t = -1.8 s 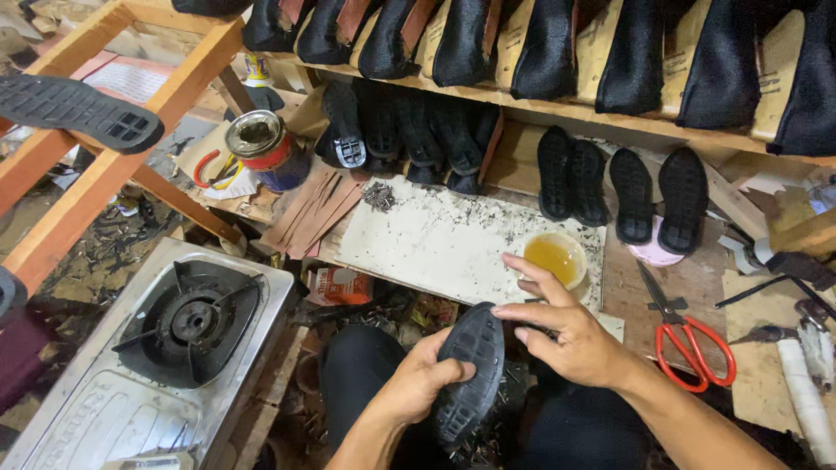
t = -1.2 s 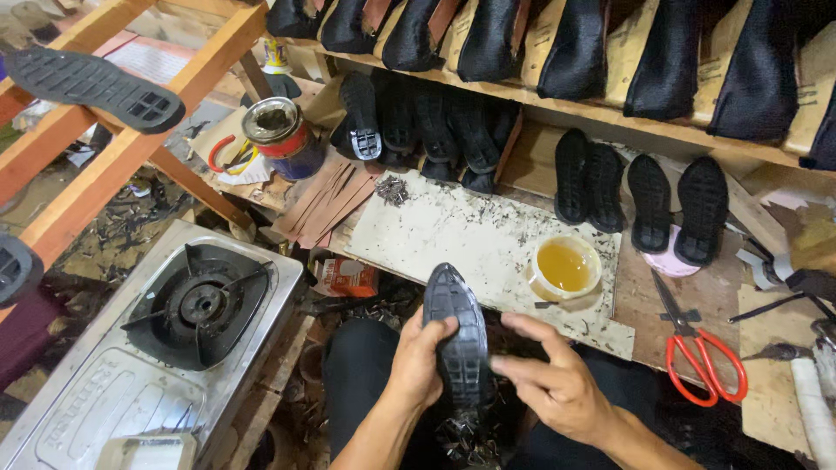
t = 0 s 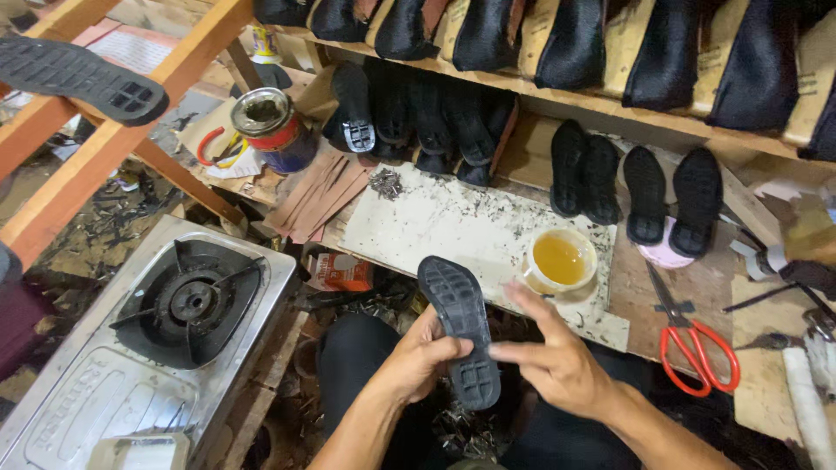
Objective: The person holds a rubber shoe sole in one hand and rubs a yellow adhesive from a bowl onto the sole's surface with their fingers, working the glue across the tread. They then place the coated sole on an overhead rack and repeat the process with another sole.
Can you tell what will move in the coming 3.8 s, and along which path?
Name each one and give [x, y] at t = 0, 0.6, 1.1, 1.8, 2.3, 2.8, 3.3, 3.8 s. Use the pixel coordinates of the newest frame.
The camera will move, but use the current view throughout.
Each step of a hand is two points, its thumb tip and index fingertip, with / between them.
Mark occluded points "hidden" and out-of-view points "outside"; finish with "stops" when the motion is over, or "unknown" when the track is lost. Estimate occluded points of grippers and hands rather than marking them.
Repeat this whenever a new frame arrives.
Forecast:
black rubber shoe sole: [461, 332] [444, 300] [453, 310] [482, 349] [479, 355] [481, 349] [456, 342] [471, 348]
left hand: [467, 352]/[472, 302] [460, 325]/[455, 279] [476, 358]/[468, 308] [474, 369]/[486, 330] [469, 358]/[479, 305] [472, 360]/[481, 306] [463, 364]/[459, 311] [463, 375]/[478, 323]
right hand: [517, 360]/[488, 351] [512, 354]/[487, 347] [512, 339]/[521, 278] [526, 295]/[537, 263] [531, 339]/[519, 317] [526, 348]/[492, 340] [550, 303]/[560, 296] [512, 354]/[487, 319]

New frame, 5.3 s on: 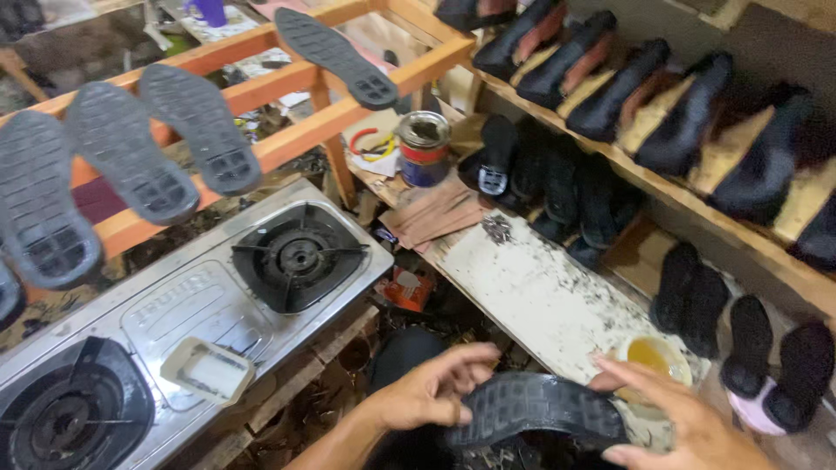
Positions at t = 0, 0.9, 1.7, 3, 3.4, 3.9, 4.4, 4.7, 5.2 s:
black rubber shoe sole: [536, 409] [333, 131] [283, 20] [304, 91] stops
black rubber shoe sole: [199, 127] [199, 127] [199, 127] [199, 127] [199, 127] [343, 290] [464, 396] [490, 396] [557, 443]
left hand: [459, 406]/[484, 354] [430, 345]/[440, 331] [432, 345]/[442, 337] [434, 348]/[444, 339] [435, 345]/[444, 334] [331, 321]/[381, 291] [461, 374]/[475, 377] [482, 387]/[489, 368] [535, 430]/[561, 395]
right hand: [610, 454]/[594, 355] [328, 126]/[356, 55] [289, 44]/outside [333, 126]/[356, 65] [263, 203]/[234, 143] [404, 380]/[380, 358] [607, 382]/[636, 353] [617, 404]/[640, 369] [594, 429]/[579, 385]

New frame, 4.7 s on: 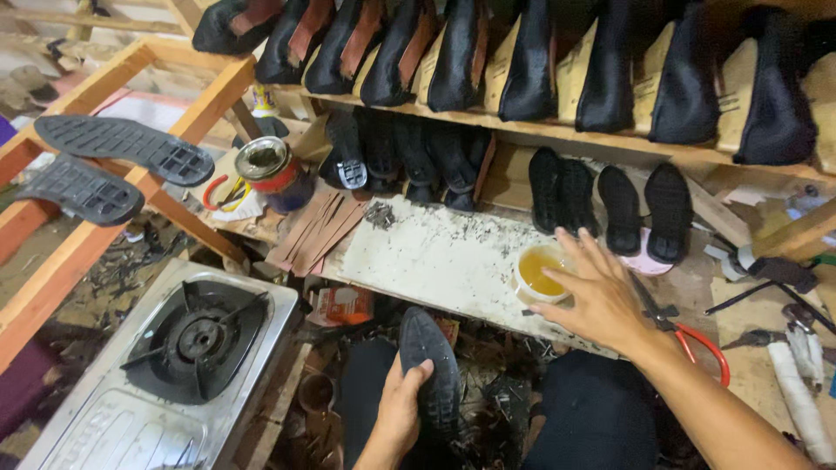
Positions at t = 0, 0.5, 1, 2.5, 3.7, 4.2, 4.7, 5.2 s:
black rubber shoe sole: [431, 369] [481, 385] [488, 386] [489, 370] [450, 354] [473, 356] [456, 340] [475, 352]
left hand: [427, 364]/[430, 343] [472, 380]/[486, 336] [484, 387]/[498, 352] [486, 379]/[490, 333] [460, 376]/[462, 341] [478, 385]/[482, 337] [467, 366]/[472, 321] [482, 379]/[489, 328]
right hand: [538, 317]/[545, 277] [516, 353]/[486, 324] [534, 344]/[507, 332] [495, 355]/[483, 319] [532, 307]/[547, 277] [519, 373]/[491, 349] [522, 387]/[497, 387] [527, 366]/[500, 359]

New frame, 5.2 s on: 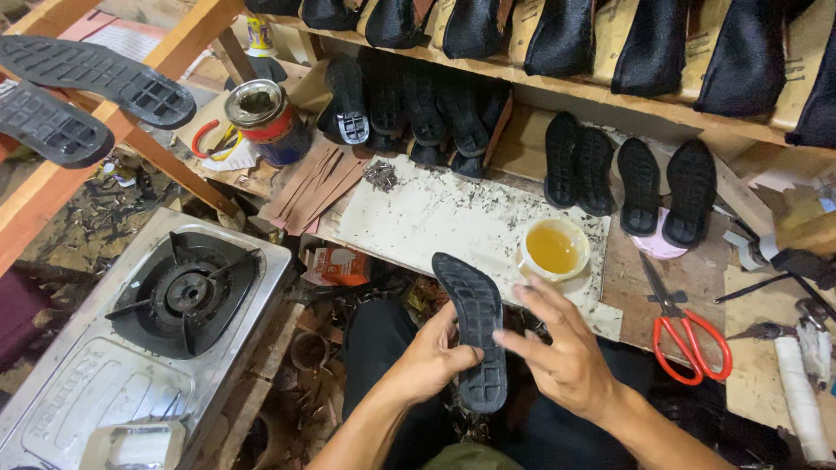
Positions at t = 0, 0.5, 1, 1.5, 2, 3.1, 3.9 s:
black rubber shoe sole: [474, 330] [460, 314] [454, 302] [492, 365] [474, 331] [478, 333] [453, 323]
left hand: [477, 354]/[489, 302] [467, 335]/[475, 292] [470, 313]/[459, 271] [439, 346]/[465, 322] [477, 347]/[476, 309] [472, 336]/[479, 296] [459, 349]/[460, 300]
right hand: [525, 344]/[498, 336] [518, 362]/[494, 360] [509, 361]/[489, 345] [562, 310]/[579, 236] [523, 280]/[533, 244] [524, 328]/[492, 318] [512, 341]/[493, 318]

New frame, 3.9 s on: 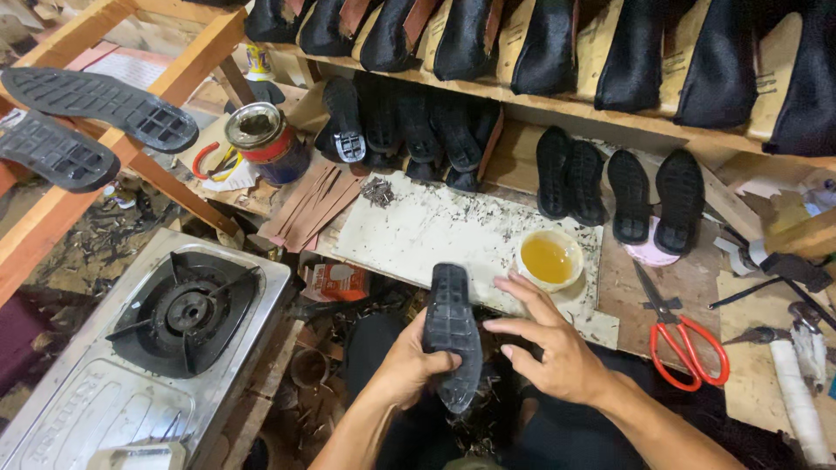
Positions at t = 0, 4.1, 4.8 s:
black rubber shoe sole: [452, 336] [23, 211] [23, 211]
black rubber shoe sole: hidden outside [454, 357]
left hand: [458, 361]/[459, 312] outside [503, 451]/[517, 441]
right hand: [510, 352]/[491, 329] [483, 374]/[473, 341] [491, 369]/[517, 295]

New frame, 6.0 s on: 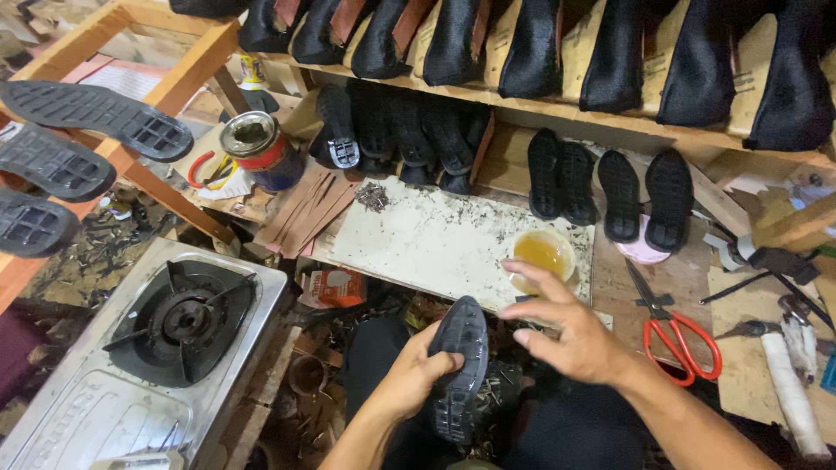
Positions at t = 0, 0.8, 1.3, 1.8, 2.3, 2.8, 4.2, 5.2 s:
black rubber shoe sole: [458, 368] [453, 339] [447, 351] [463, 340] [447, 315] [447, 309] [465, 362] [447, 349]
left hand: [458, 362]/[472, 324] [446, 317]/[451, 299] [455, 359]/[452, 323] [462, 375]/[466, 316] [454, 347]/[454, 299] [465, 321]/[446, 281] [458, 359]/[472, 307] [452, 359]/[451, 307]
right hand: [526, 338]/[509, 324] [500, 395]/[486, 357] [526, 309]/[534, 276] [508, 373]/[477, 350] [507, 371]/[485, 374] [504, 374]/[477, 365] [512, 346]/[496, 320] [531, 296]/[537, 293]

